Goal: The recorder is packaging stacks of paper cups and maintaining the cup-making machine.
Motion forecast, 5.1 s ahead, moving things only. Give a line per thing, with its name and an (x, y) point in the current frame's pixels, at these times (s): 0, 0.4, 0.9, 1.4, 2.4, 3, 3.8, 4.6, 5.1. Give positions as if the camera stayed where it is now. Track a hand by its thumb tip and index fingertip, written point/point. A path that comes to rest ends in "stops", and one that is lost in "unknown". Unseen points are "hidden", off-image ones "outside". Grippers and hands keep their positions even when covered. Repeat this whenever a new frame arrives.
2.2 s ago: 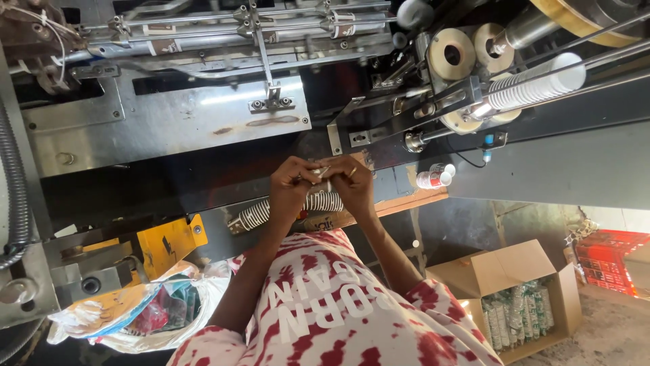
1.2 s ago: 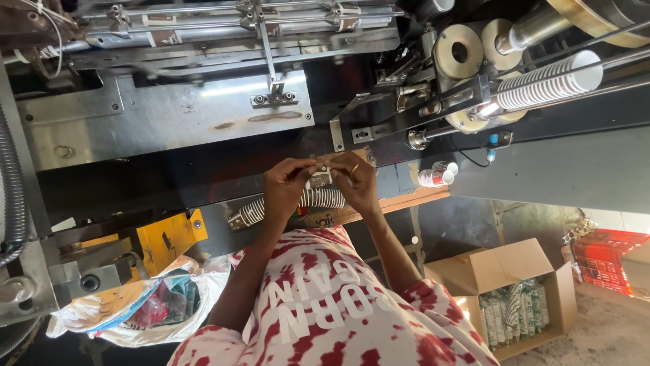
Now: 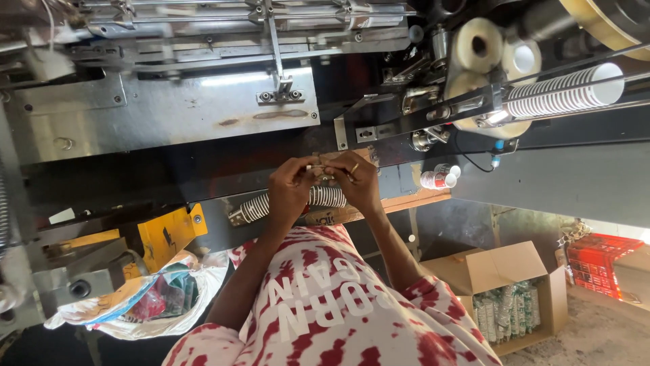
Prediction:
clear plastic sleeve with green print: hidden hidden hidden hidden hidden hidden hidden outside (263, 267)
left hand: (317, 170)/(319, 162) (311, 170)/(313, 164) (314, 177)/(318, 174) (307, 192)/(308, 181) (277, 210)/(269, 195) (187, 278)/(181, 277) (188, 290)/(183, 290) (215, 336)/(223, 310) (251, 261)/(246, 261)
right hand: (328, 169)/(325, 160) (327, 169)/(321, 163) (325, 178)/(325, 172) (316, 183)/(316, 179) (392, 30)/(380, 28) (254, 218)/(248, 211) (208, 301)/(171, 277) (229, 304)/(203, 279) (275, 260)/(276, 253)

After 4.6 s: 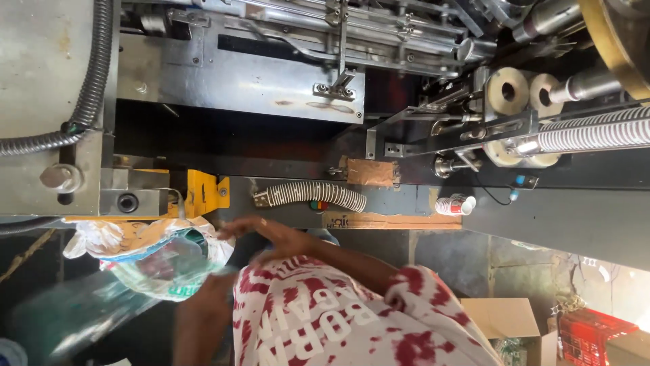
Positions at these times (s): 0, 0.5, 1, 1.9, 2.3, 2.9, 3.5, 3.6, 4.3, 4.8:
stack of paper cups: (310, 191) (310, 191) (310, 191) (310, 191) (310, 191) (310, 191) (310, 190) (313, 187) (345, 233) (324, 240)
clear plastic sleeve with green print: (91, 305) (282, 242) (310, 227) (329, 249) (336, 252) (291, 203) (254, 222) (271, 213) (314, 209) (306, 218)
left hand: (220, 299)/(232, 277) (270, 235)/(266, 234) (299, 235)/(303, 232) (313, 306)/(318, 293) (302, 294)/(304, 287) (294, 238)/(297, 230) (248, 211)/(248, 199) (259, 191)/(263, 181) (306, 196)/(315, 171) (319, 253)/(335, 240)
right hand: (247, 265)/(226, 238) (295, 236)/(298, 230) (322, 232)/(333, 234) (338, 292)/(335, 292) (346, 300)/(369, 290) (320, 234)/(329, 224) (341, 209)/(350, 182) (337, 209)/(345, 187) (322, 200)/(319, 178) (333, 236)/(322, 228)

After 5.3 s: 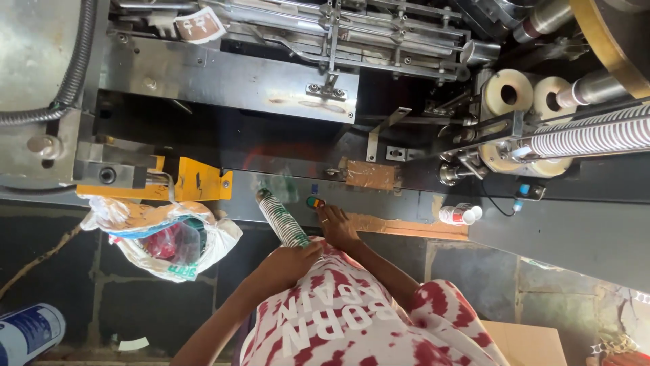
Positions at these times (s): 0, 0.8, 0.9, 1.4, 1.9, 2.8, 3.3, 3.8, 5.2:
stack of paper cups: (284, 224) (286, 222) (285, 222) (284, 222) (286, 222) (268, 232) (323, 205) (330, 209) (330, 194)
clear plastic sleeve with green print: (281, 217) (280, 212) (279, 212) (279, 213) (280, 214) (278, 232) (330, 206) (339, 209) (344, 192)
brown and white paper cup blanks: hidden hidden hidden hidden hidden hidden (152, 19) (159, 14) (223, 68)
left hand: (301, 268)/(316, 253) (306, 273)/(322, 257) (306, 274)/(322, 257) (310, 270)/(323, 251) (313, 269)/(327, 250) (345, 245)/(356, 224) (223, 100)/(224, 100) (180, 33)/(176, 34) (207, 41)/(205, 49)
right hand: (321, 222)/(317, 206) (309, 219)/(304, 200) (305, 217)/(302, 195) (326, 227)/(320, 209) (322, 226)/(317, 206) (311, 220)/(305, 197) (362, 207)/(360, 206) (375, 215)/(378, 209) (258, 31)/(244, 13)

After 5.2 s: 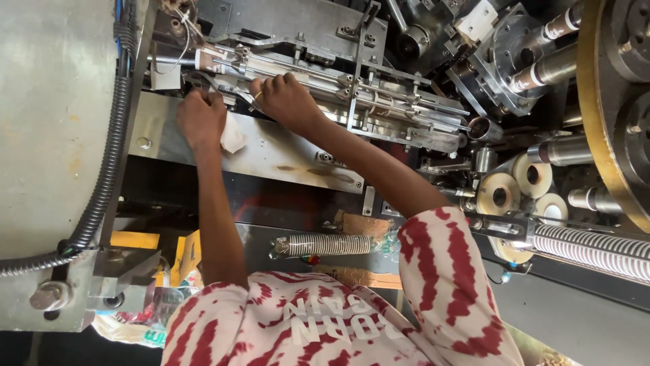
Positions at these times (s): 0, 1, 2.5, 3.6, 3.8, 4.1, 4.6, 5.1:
brown and white paper cup blanks: (233, 132) (272, 196) (284, 249) (291, 284) (290, 284) (288, 279) (321, 253) (345, 236)
left hand: (213, 96)/(209, 103) (266, 175)/(278, 183) (274, 232)/(273, 230) (281, 255)/(283, 252) (292, 259)/(293, 242) (293, 253)/(304, 247) (295, 224)/(334, 224) (321, 211)/(333, 206)
right hand: (272, 94)/(261, 78) (292, 187)/(302, 185) (317, 267)/(314, 253) (298, 294)/(308, 250) (285, 308)/(283, 264) (292, 311)/(295, 273) (309, 246)/(321, 242) (303, 264)/(319, 231)

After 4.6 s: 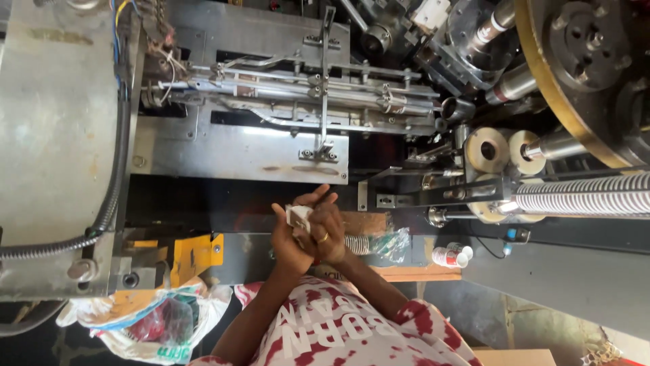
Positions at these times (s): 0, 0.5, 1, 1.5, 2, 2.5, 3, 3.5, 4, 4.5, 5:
stack of paper cups: (355, 245) (355, 245) (355, 245) (324, 235) (324, 238) (269, 279) (329, 295) hidden hidden hidden hidden
clear plastic sleeve with green print: (374, 245) (374, 245) (374, 245) (340, 236) (332, 239) (332, 276) (335, 280) (315, 315) (235, 308) (247, 324) (267, 284)
brown and white paper cup blanks: (299, 219) (323, 209) hidden hidden hidden hidden hidden hidden hidden hidden hidden
left hand: (278, 205)/(315, 201) (308, 198)/(320, 194) (298, 204)/(330, 204) (326, 244)/(313, 227) (301, 260)/(294, 230) (342, 292)/(342, 260) (341, 302)/(330, 284) (304, 317)/(306, 316) (218, 337)/(220, 334) (224, 345)/(222, 347) (249, 305)/(251, 304)
right hand: (295, 226)/(306, 220) (290, 242)/(300, 208) (305, 211)/(312, 209) (406, 207)/(406, 188) (355, 242)/(360, 215) (346, 280)/(347, 271) (348, 309)/(336, 279) (328, 330)/(314, 331) (306, 281)/(307, 272) (304, 269)/(313, 250) (281, 291)/(286, 272)

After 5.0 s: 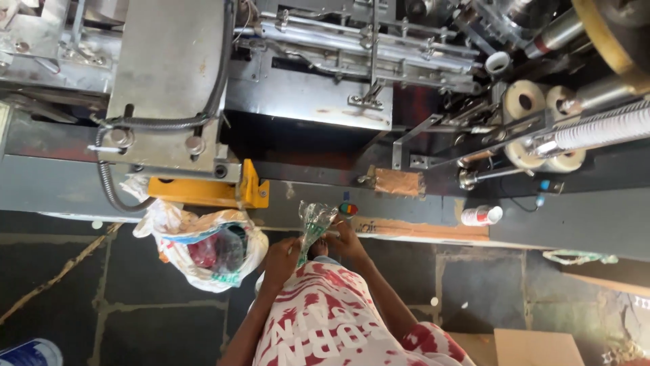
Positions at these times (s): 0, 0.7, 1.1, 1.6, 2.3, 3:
clear plastic sleeve with green print: (312, 228) (335, 215) (347, 222) (346, 229) (351, 228) (345, 217)
left hand: (298, 241)/(299, 243) (323, 229)/(324, 229) (331, 238)/(331, 238) (331, 244)/(331, 243) (334, 243)/(334, 244) (335, 234)/(335, 232)
right hand: (324, 236)/(329, 219) (345, 223)/(344, 221) (348, 225)/(343, 218) (356, 230)/(355, 224) (352, 231)/(351, 224) (355, 229)/(358, 206)

